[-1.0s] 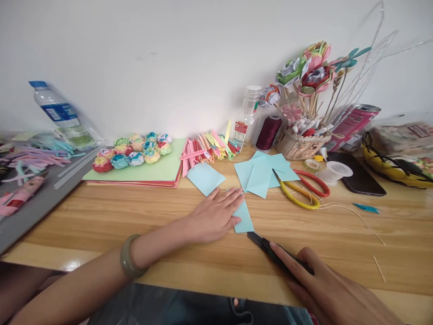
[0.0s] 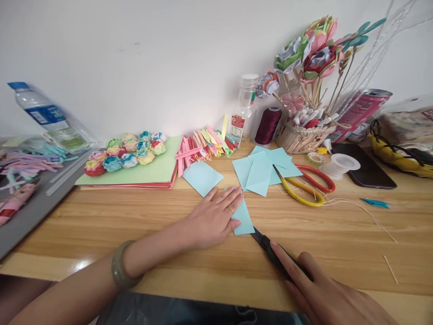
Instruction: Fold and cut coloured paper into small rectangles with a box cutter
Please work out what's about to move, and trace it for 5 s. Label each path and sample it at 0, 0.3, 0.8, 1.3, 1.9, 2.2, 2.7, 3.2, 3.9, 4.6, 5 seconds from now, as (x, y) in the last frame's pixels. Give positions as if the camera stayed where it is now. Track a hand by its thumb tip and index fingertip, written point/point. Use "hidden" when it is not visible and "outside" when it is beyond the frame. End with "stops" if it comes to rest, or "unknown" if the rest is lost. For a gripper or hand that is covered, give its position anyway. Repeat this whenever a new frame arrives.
dark green box cutter: (283, 264) (282, 253) (272, 229) (264, 211) (287, 245) (292, 244) (315, 233) (326, 233) (343, 234) stops
light blue folded paper: (242, 218) (242, 219) (243, 218) (243, 218) (237, 264) (246, 284) (268, 167) stops
light blue folded paper: (202, 178) (202, 178) (202, 178) (202, 178) (202, 178) (202, 178) (202, 178) (219, 203) (226, 213) (240, 212) (245, 210)
left hand: (240, 221)/(243, 196) (240, 222)/(243, 196) (241, 222)/(241, 195) (240, 222)/(241, 195) (232, 297)/(244, 246) (237, 286)/(254, 273) (241, 185)/(240, 165) (215, 223)/(223, 218) (206, 218)/(218, 228) (222, 220)/(223, 226) (223, 210)/(221, 217)
right hand: (311, 285)/(273, 243) (310, 274)/(267, 230) (286, 234)/(258, 208) (275, 217)/(254, 195) (297, 251)/(277, 224) (304, 249)/(283, 220) (326, 245)/(314, 211) unknown

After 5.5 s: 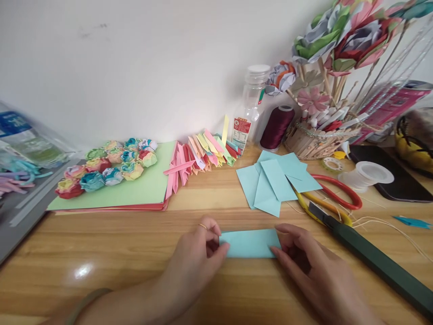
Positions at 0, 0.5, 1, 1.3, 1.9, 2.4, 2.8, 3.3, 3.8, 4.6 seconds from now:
light blue folded paper: (249, 244) (250, 239) (249, 233) (249, 229) (249, 229) (248, 231) (256, 250) (285, 270) (279, 302) (264, 321)
left hand: (224, 242)/(219, 243) (227, 242)/(229, 251) (226, 240)/(234, 245) (228, 237)/(232, 241) (227, 235)/(232, 242) (225, 235)/(228, 245) (236, 255)/(256, 248) (232, 262)/(244, 247) (195, 258)/(229, 251) (192, 278)/(224, 267)
right hand: (278, 247)/(278, 233) (276, 252)/(273, 250) (277, 250)/(274, 253) (274, 262)/(271, 254) (281, 255)/(275, 251) (283, 255)/(273, 249) (276, 260)/(268, 247) outside/(246, 249) (262, 316)/(261, 250) (265, 303)/(259, 239)

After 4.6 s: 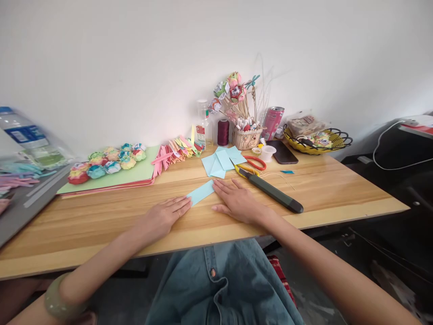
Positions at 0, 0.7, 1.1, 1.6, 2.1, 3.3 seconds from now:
dark green box cutter: (271, 190) (271, 190) (263, 185) (272, 194) (266, 193) (259, 199)
light blue folded paper: (200, 192) (189, 182) (187, 181) (185, 175) (185, 175) (183, 179)
light blue paper rectangle: hidden hidden hidden hidden (200, 162) (193, 169)
left hand: (173, 211)/(192, 204) (184, 210)/(197, 209) (193, 184)/(203, 183) (214, 178)/(211, 166) (197, 167)/(201, 168) (187, 186)/(197, 186)
right hand: (210, 207)/(211, 185) (231, 182)/(229, 178) (252, 180)/(258, 169) (264, 192)/(260, 179) (257, 190)/(251, 180) (252, 198)/(243, 184)

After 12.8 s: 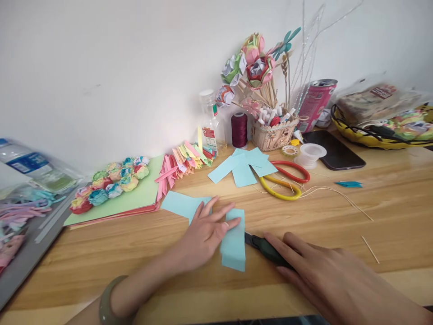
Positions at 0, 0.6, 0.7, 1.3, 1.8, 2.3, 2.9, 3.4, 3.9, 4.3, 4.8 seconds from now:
dark green box cutter: (277, 256) (267, 236) (266, 234) (308, 223) (289, 214) stops
light blue folded paper: (181, 204) (181, 204) (181, 204) (181, 204) (180, 203) (190, 197) stops
light blue folded paper: (233, 239) (234, 242) (234, 242) (234, 239) (233, 232) (234, 176) stops
light blue paper rectangle: (202, 209) (202, 209) (202, 209) (202, 209) (202, 209) (203, 214) (240, 235) (241, 248) (238, 236) stops
light blue paper rectangle: hidden hidden hidden hidden hidden hidden (207, 211) (220, 213) (218, 201) (223, 212) (232, 227)
left hand: (228, 223)/(242, 223) (236, 242)/(237, 207) unknown
right hand: (280, 264)/(264, 239) (291, 242)/(261, 218) (288, 236)/(265, 213) (255, 222)/(250, 201) (242, 207)/(234, 203) (218, 204)/(218, 186) (240, 206)/(233, 205) (242, 239)/(228, 230) (239, 210)/(238, 195) (237, 209)/(233, 195) (253, 216)/(244, 218)

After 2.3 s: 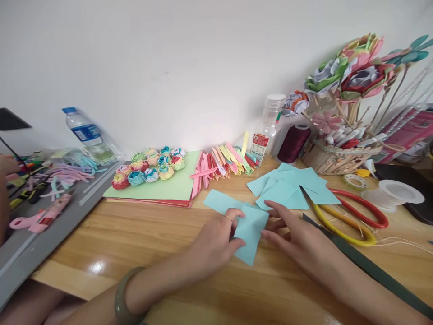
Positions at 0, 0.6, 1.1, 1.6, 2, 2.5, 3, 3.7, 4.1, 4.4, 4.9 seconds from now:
light blue folded paper: (222, 203) (222, 203) (222, 203) (222, 203) (222, 203) (222, 203) (222, 203) (231, 212) (232, 204) (237, 222) (228, 216)
light blue paper rectangle: (250, 233) (298, 275) (301, 295) (292, 274) (292, 274) (292, 274) (290, 302) (293, 286) (285, 275) (287, 237) (244, 234)
light blue paper rectangle: hidden (250, 229) (267, 237) (269, 223) (273, 237) (287, 261) (288, 277) (288, 263) (289, 259) (290, 232) (247, 230)
left hand: (240, 239)/(245, 220) (256, 248)/(244, 232) (251, 257)/(257, 259) (244, 216)/(239, 221) (252, 239)/(249, 223) (268, 279)/(271, 282) (255, 250)/(258, 241) (232, 224)/(233, 209) (226, 212)/(228, 217) (242, 219)/(237, 218) (247, 219)/(263, 226)
right hand: (266, 225)/(263, 203) (294, 237)/(281, 230) (296, 280)/(278, 262) (296, 242)/(289, 221) (295, 241)/(285, 221) (318, 257)/(301, 254) (321, 306)/(305, 282) (325, 284)/(303, 273) (335, 286)/(308, 278) (307, 256)/(290, 234) (248, 271)/(239, 257)

